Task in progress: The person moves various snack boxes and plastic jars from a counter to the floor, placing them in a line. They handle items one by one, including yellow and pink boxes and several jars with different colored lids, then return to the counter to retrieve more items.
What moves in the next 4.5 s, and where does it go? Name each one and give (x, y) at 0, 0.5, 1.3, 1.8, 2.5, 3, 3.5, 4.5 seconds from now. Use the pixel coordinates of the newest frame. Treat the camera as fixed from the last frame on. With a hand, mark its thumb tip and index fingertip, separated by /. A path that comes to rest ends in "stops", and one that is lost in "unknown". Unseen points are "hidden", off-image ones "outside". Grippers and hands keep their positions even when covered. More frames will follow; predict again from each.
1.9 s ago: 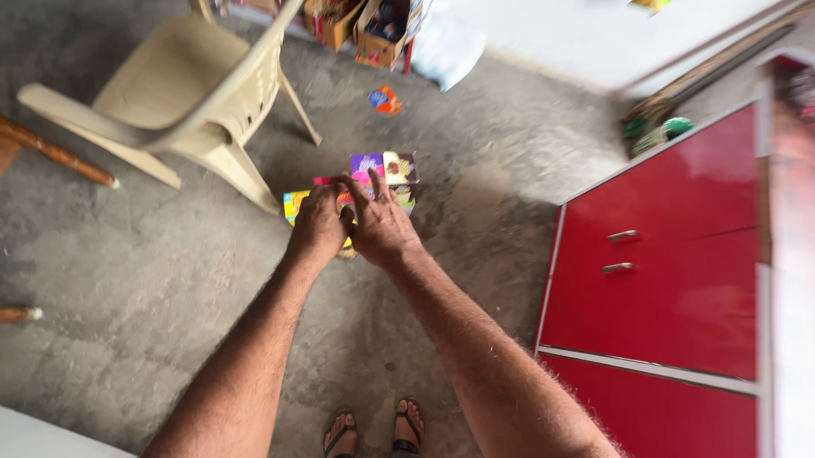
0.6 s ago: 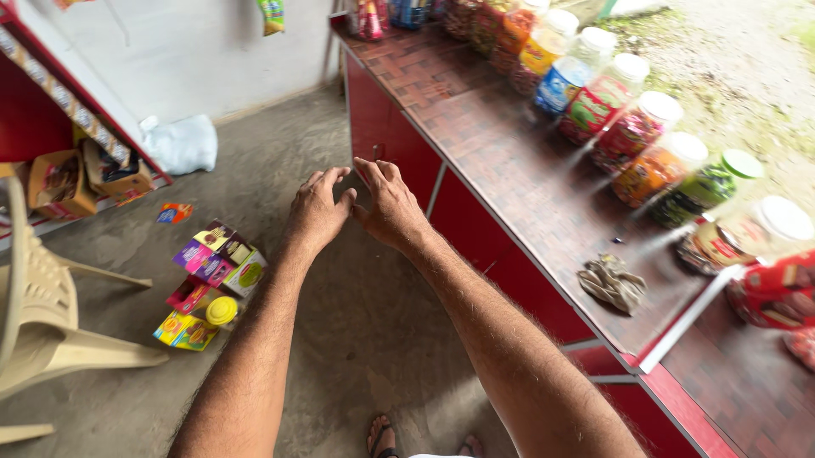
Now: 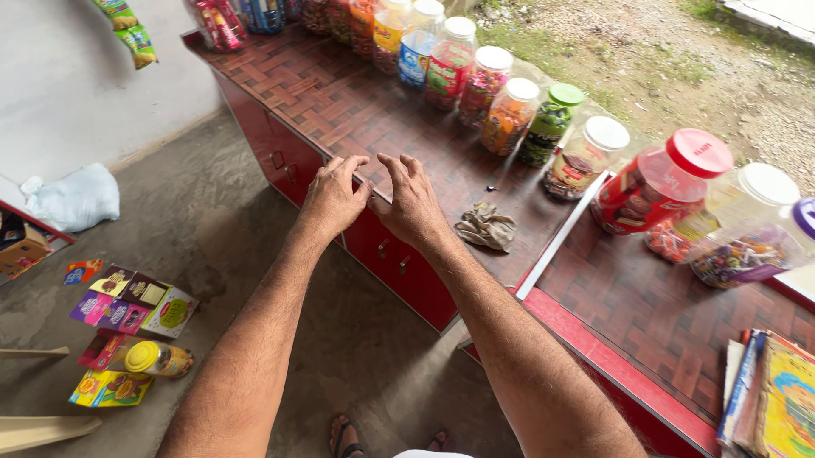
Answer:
purple-lidded candy jar: (756, 252) (756, 252) (756, 252) (763, 268) (748, 259) (743, 256) (740, 255) (733, 252)
left hand: (372, 184)/(365, 159) (593, 212)/(595, 185) outside outside outside outside stops
right hand: (371, 203)/(383, 154) (590, 218)/(606, 183) (808, 258)/outside outside (812, 257)/outside (811, 256)/outside (814, 258)/outside (813, 266)/outside

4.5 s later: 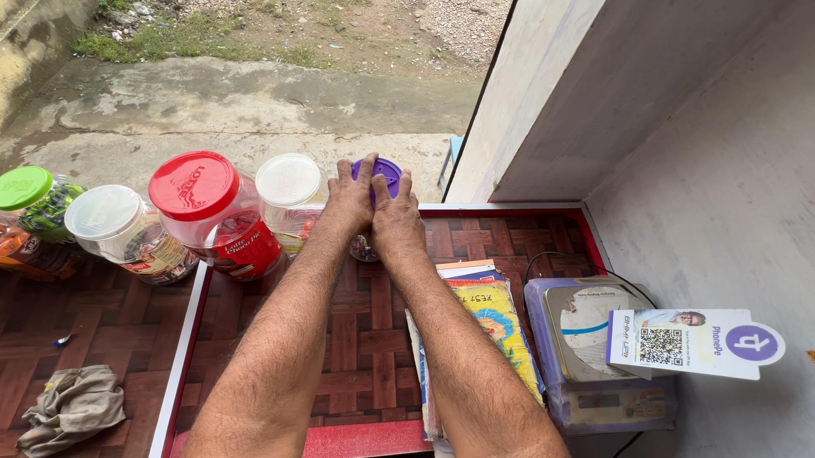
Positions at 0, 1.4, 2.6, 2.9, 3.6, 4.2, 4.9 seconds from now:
purple-lidded candy jar: (372, 207) (129, 390) outside outside outside outside outside
left hand: (383, 220)/(375, 154) (134, 427)/outside outside outside outside outside outside
right hand: (365, 228)/(375, 176) outside/(113, 352) unknown

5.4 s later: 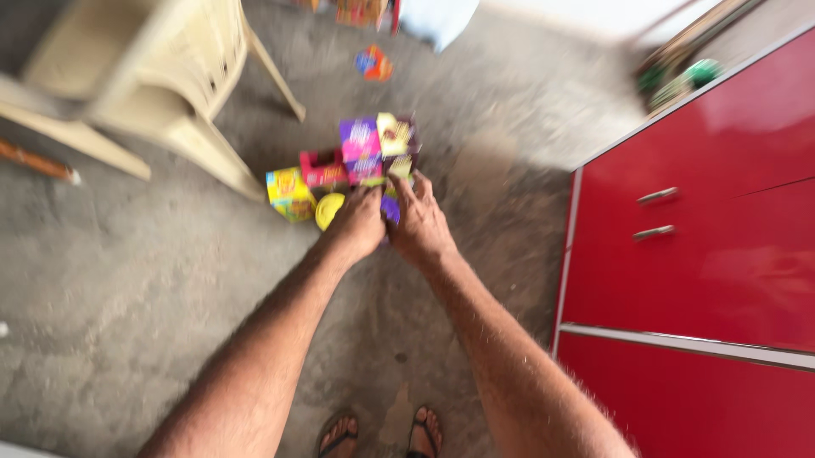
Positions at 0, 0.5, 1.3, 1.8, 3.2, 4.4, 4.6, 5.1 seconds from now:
left hand: (378, 212)/(382, 185) (444, 268)/(461, 217) outside outside unknown
right hand: (388, 220)/(394, 170) (462, 306)/(492, 202) outside unknown

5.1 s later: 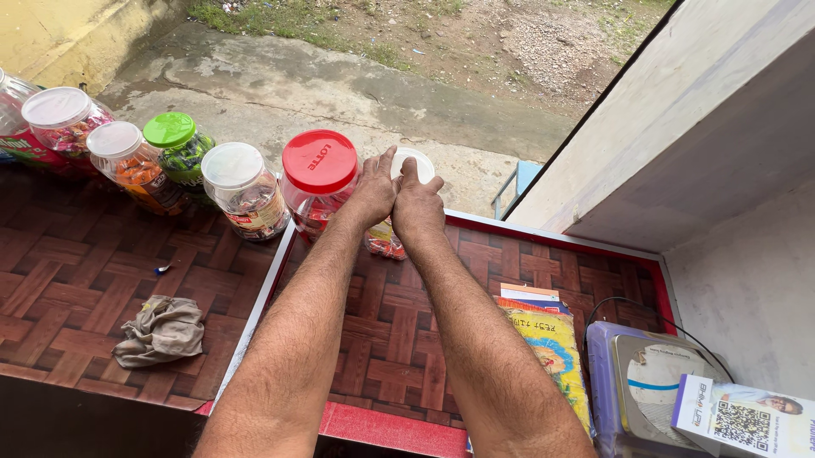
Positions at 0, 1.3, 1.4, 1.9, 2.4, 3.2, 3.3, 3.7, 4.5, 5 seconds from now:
clear white-lidded jar with yellow label and red candies: (399, 201) (274, 194) (214, 207) outside outside outside outside outside outside outside
left hand: (403, 176)/(391, 146) (214, 156)/(207, 124) (142, 172)/(136, 134) outside outside outside outside outside outside outside
right hand: (396, 186)/(410, 160) (214, 203)/(237, 151) (139, 222)/(153, 165) outside outside outside outside outside outside outside

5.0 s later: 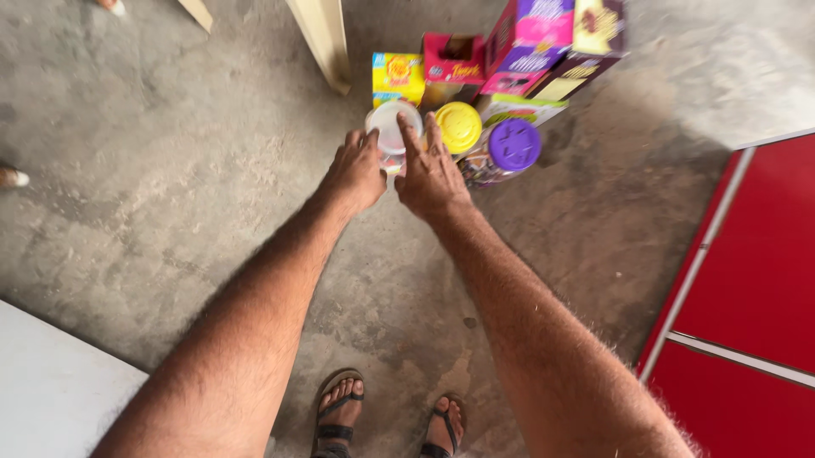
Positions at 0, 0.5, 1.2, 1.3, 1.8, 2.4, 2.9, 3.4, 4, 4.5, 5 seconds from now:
left hand: (381, 173)/(373, 128) (374, 209)/(364, 147) (326, 282)/(309, 137) (326, 335)/(325, 175) unknown
right hand: (400, 181)/(405, 113) (377, 231)/(381, 131) (340, 368)/(378, 142) unknown

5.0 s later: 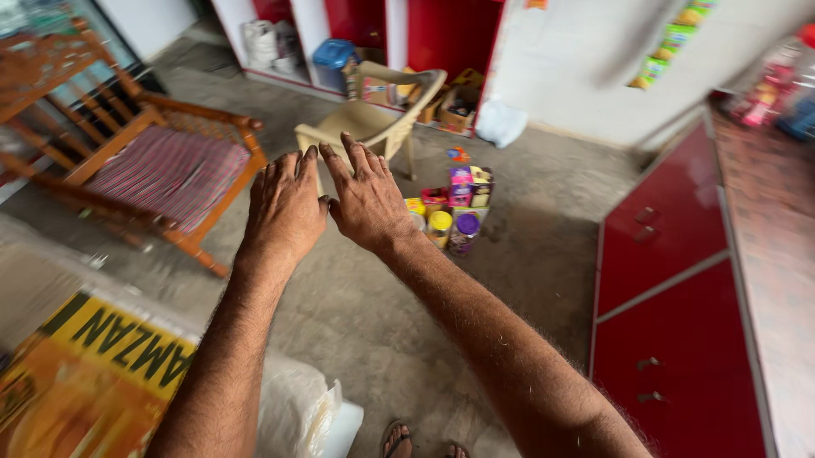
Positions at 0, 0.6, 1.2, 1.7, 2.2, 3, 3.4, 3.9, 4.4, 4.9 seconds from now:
left hand: (325, 203)/(310, 151) (260, 176)/(222, 136) (228, 160)/(198, 133) (185, 150)/(150, 122) (173, 113)/(138, 95) (169, 97)/(134, 70) (179, 88)/(146, 62) (229, 72)/(196, 40) (309, 63)/(292, 22) (425, 71)/(430, 31)
right hand: (327, 205)/(325, 142) (264, 175)/(233, 125) (234, 163)/(201, 119) (190, 149)/(153, 106) (176, 113)/(143, 72) (181, 99)/(142, 56) (193, 88)/(160, 49) (239, 80)/(211, 36) (319, 73)/(304, 19) (431, 73)/(444, 17)

